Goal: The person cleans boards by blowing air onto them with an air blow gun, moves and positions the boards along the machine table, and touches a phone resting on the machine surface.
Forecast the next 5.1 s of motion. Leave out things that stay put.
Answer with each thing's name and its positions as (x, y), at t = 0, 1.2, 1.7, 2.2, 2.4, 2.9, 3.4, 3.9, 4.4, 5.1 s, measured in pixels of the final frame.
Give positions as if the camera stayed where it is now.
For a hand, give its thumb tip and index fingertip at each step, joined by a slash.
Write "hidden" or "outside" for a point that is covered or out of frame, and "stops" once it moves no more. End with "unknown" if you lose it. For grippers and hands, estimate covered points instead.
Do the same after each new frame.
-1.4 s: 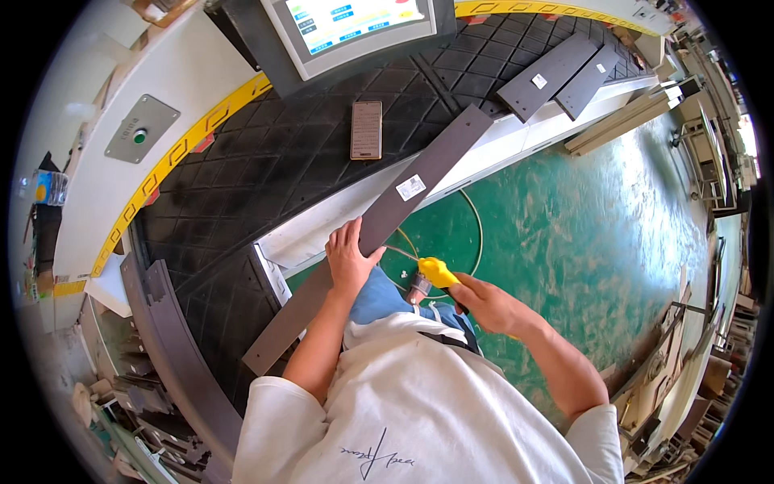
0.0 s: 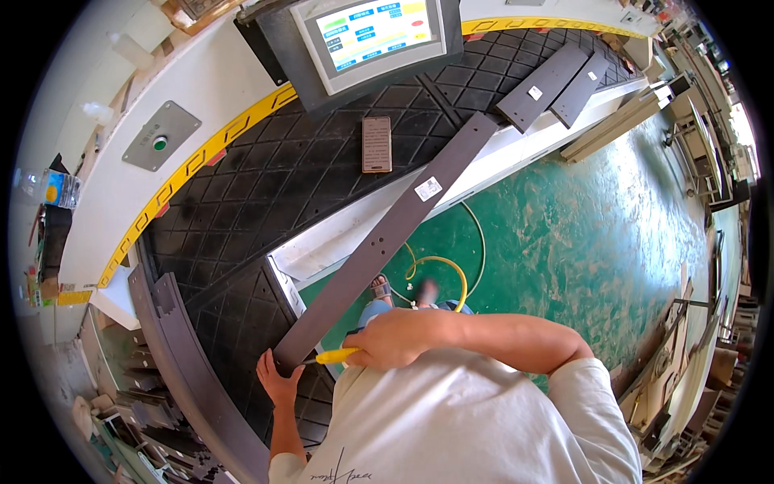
yellow air blow gun: (337, 356) (400, 273) (348, 342) (521, 134) (476, 183) (409, 232) (554, 290) (632, 390) (629, 402) (637, 393)
long dark brown board with label: (381, 246) (380, 248) (386, 246) (391, 246) (390, 249) (384, 252) (516, 284) (632, 368) (627, 375) (633, 371)
left hand: (302, 367)/(269, 350) (299, 373)/(266, 356) (300, 371)/(268, 352) (302, 371)/(270, 353) (301, 377)/(270, 356) (296, 375)/(271, 353) (336, 346)/(317, 318) (501, 356)/(526, 326) (547, 301)/(571, 274) (578, 313)/(603, 295)
right hand: (353, 362)/(355, 352) (424, 288)/(416, 280) (367, 352)/(371, 340) (523, 144)/(535, 148) (487, 206)/(486, 199) (396, 249)/(397, 248) (530, 296)/(529, 289) (628, 382)/(625, 382) (629, 390)/(626, 393) (638, 383)/(635, 383)

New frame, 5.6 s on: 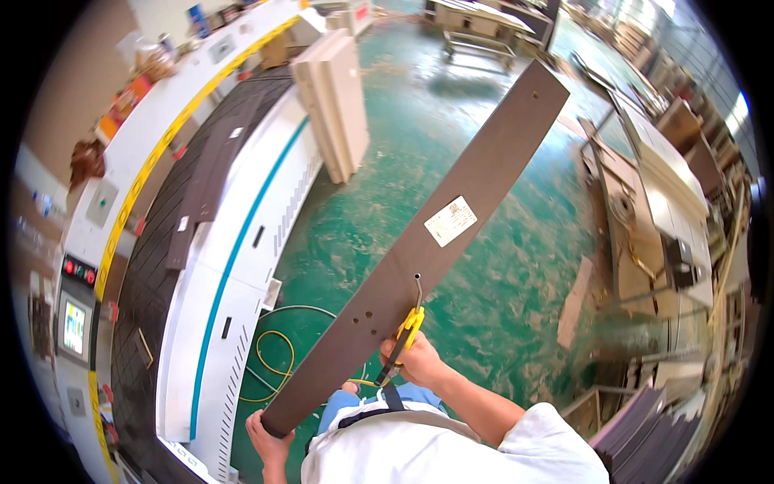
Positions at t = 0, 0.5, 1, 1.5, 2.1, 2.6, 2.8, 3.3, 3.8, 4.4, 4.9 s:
yellow air blow gun: (409, 329) (268, 281) (250, 215) (253, 183) (275, 192) (277, 200) (281, 197) (291, 200) (274, 237) (226, 346) (202, 458)
long dark brown board with label: (379, 302) (118, 260) (148, 154) (172, 136) (166, 125) (173, 112) (166, 97) (178, 131) (174, 178) hidden hidden
left hand: (289, 430)/(262, 412) (255, 433)/(225, 423) (235, 373)/(210, 363) (200, 326)/(180, 317) (198, 312)/(187, 306) (216, 291)/(194, 282) (215, 254)/(194, 246) (234, 223)/(210, 216) (224, 237)/(198, 233) outside outside
right hand: (379, 345)/(388, 343) (253, 297)/(261, 295) (241, 230)/(241, 230) (243, 194)/(242, 197) (267, 199)/(273, 208) (269, 212)/(272, 212) (273, 210)/(276, 211) (285, 214)/(286, 215) (276, 251)/(278, 252) (229, 354)/(243, 345) (209, 457)/(221, 466)

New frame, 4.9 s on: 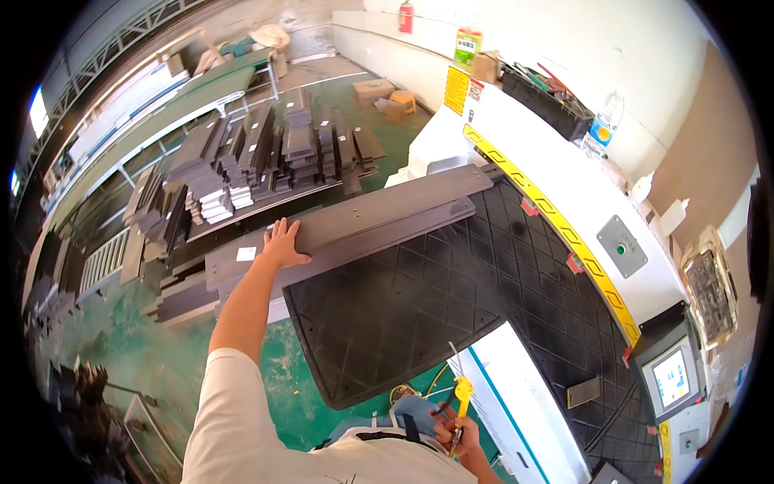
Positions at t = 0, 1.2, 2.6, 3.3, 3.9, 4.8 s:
yellow air blow gun: (462, 396) (473, 349) (394, 362) (301, 387) (319, 395) (322, 418)
long dark brown board with label: (351, 218) (375, 331) (382, 348) (364, 355) (369, 353) (365, 330)
left hand: (307, 263)/(296, 221) (341, 379)/(337, 338) (339, 390)/(320, 348) (284, 406)/(260, 366) (291, 399)/(265, 364) (258, 369)/(261, 354)
right hand: (459, 419)/(439, 407) (473, 354)/(475, 352) (407, 372)/(402, 367) (308, 397)/(310, 384) (325, 406)/(326, 388) (336, 436)/(330, 413)

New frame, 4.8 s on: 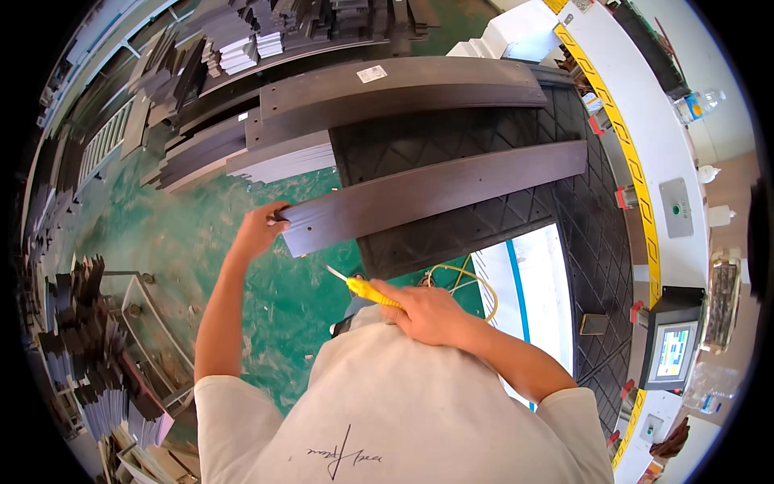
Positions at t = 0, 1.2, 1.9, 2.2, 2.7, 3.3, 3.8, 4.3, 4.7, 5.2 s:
yellow air blow gun: (368, 292) (587, 219) (479, 250) (392, 265) (573, 191) (554, 233) (543, 279) (557, 277) (588, 261) (655, 244)
long dark brown board with label: (435, 188) (450, 207) (455, 204) (456, 199) (480, 190) (513, 167) (514, 140) stops
left hand: (284, 227)/(289, 209) (374, 260)/(374, 217) (277, 267)/(293, 238) (297, 238)/(297, 227) (352, 266)/(347, 229) (408, 224)/(416, 186) (443, 174)/(455, 141) (441, 167)/(452, 135) unknown
right hand: (384, 316)/(376, 286) (583, 224)/(579, 223) (498, 264)/(483, 251) (409, 283)/(395, 261) (572, 196)/(567, 204) (552, 255)/(540, 242) (535, 291)/(525, 281) (550, 289)/(539, 282) (577, 276)/(568, 265) (637, 243)/(643, 240)

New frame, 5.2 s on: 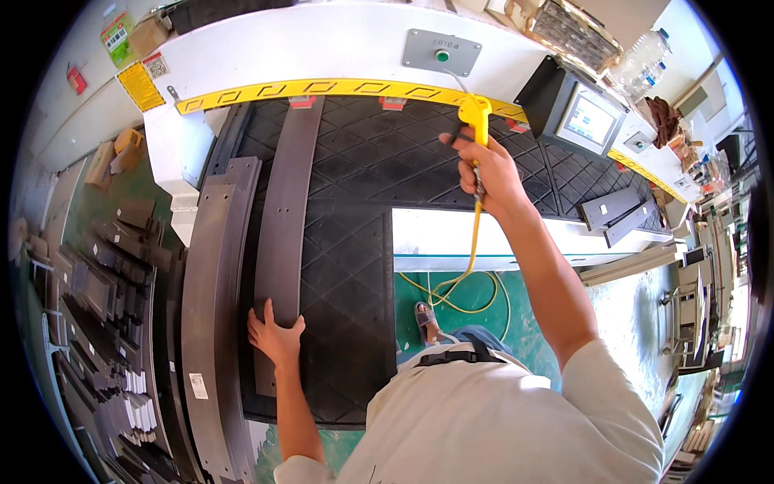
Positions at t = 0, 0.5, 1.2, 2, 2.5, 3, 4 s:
yellow air blow gun: (475, 119) (462, 162) (509, 315) (532, 314) (518, 296) (522, 314) (519, 296)
long dark brown board with label: (285, 227) (286, 224) (282, 198) (305, 161) stops
right hand: (463, 150)/(461, 131) (456, 195)/(447, 188) (522, 335)/(507, 325) (535, 322)/(519, 329) (518, 303)/(505, 311) (519, 324)/(509, 333) (516, 305)/(510, 315)

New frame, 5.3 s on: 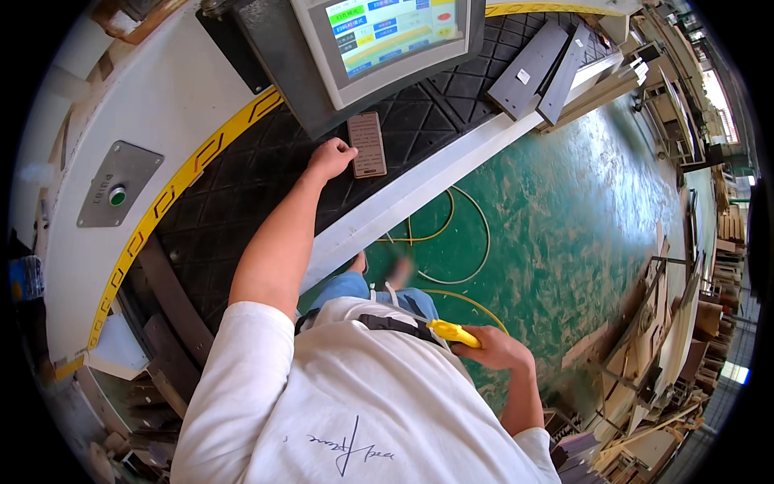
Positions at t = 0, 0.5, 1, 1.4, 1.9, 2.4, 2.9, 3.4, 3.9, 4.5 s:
yellow air blow gun: (451, 333) (445, 323) (441, 323) (442, 324) (436, 305) (378, 238) (292, 317) (309, 276) (282, 291) (315, 300)
long dark brown board with label: (173, 302) (173, 302) (173, 302) (173, 302) (173, 302) (201, 342) (236, 328) (292, 356) (291, 353) (284, 341)
left hand: (356, 150)/(345, 153) (362, 163)/(346, 156) (360, 159)/(349, 155) (358, 154)/(345, 154) (227, 195)/(239, 204) (182, 287)/(155, 292) (248, 316)/(211, 319) (317, 358)/(278, 360) (316, 345)/(276, 343) (305, 331)/(265, 328)
right hand: (454, 348)/(453, 335) (448, 342)/(444, 327) (444, 340)/(441, 325) (443, 340)/(442, 326) (437, 323)/(436, 310) (386, 270)/(378, 275) (308, 315)/(324, 326) (317, 289)/(327, 282) (295, 303)/(308, 296) (324, 314)/(331, 302)

